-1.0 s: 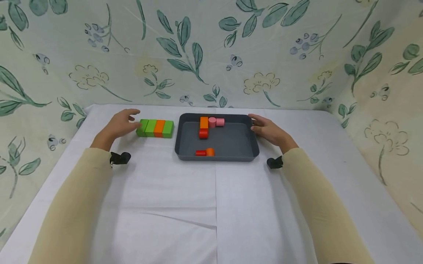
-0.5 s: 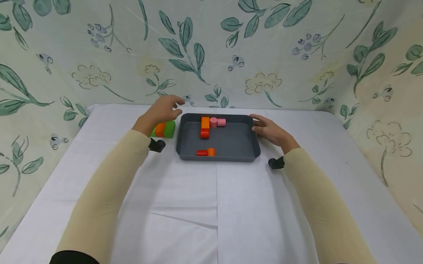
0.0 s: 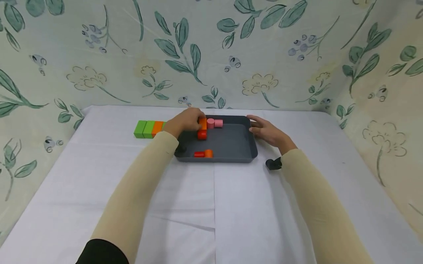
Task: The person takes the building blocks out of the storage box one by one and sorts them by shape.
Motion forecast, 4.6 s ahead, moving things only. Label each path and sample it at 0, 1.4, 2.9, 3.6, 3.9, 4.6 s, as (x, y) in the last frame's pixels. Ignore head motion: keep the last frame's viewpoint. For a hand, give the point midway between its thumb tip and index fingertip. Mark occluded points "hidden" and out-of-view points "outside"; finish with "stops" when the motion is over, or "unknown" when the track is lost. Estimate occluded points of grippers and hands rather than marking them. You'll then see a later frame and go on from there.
orange rectangular block: (203, 124) (203, 125) (143, 120) (127, 123) (127, 123) (131, 126)
left hand: (206, 122) (208, 124) (148, 119) (132, 121) (132, 122) (135, 126)

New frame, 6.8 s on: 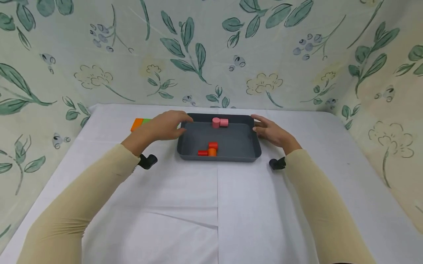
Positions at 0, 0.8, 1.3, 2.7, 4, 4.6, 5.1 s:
red cylinder block: (203, 153) (206, 152) (206, 152) (198, 134) (161, 144) (166, 144) (166, 146)
left hand: (192, 127) (212, 153) (212, 153) (202, 135) (164, 143) (167, 143) (168, 145)

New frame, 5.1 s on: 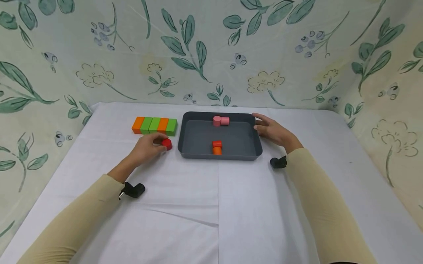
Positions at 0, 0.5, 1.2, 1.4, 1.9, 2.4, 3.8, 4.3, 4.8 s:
red cylinder block: (217, 144) (217, 144) (217, 144) (217, 144) (217, 144) (218, 145) (217, 133) (197, 126) (151, 135)
left hand: (169, 143) (168, 142) (177, 126) (191, 126) (216, 140) (220, 150) (221, 134) (202, 127) (155, 135)

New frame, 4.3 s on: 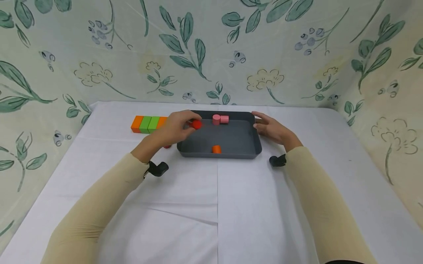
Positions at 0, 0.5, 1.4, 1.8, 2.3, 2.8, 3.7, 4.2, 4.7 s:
red cylinder block: (196, 125) (150, 133) (150, 137) (153, 140) (155, 141) (156, 141) hidden hidden (156, 141)
left hand: (201, 125) (154, 133) (153, 137) (156, 139) (158, 140) (160, 141) (170, 131) (209, 136) (224, 147)

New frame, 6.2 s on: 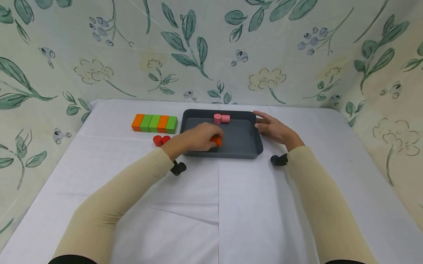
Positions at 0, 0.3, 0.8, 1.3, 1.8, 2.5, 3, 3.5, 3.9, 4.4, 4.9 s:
orange cylinder block: (217, 142) (213, 137) (199, 137) (165, 134) (148, 132) (143, 136) (146, 139) stops
left hand: (223, 142) (218, 140) (203, 139) (167, 135) (152, 132) (146, 136) (149, 138) (152, 139) (151, 139) (154, 124) (187, 107)

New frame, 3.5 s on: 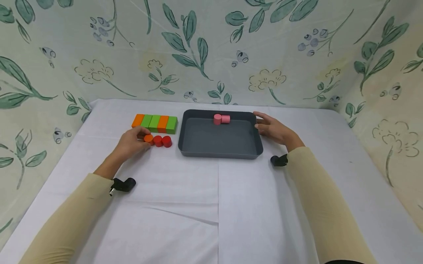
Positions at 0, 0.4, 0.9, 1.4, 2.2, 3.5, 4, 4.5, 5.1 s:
pink cylinder block: (217, 119) (217, 119) (217, 119) (217, 119) (218, 120) (217, 117) (206, 114) (168, 123) (140, 126)
left hand: (152, 139) (151, 139) (154, 124) (187, 107) (221, 112) (220, 115) (210, 113) (173, 121) (144, 124)

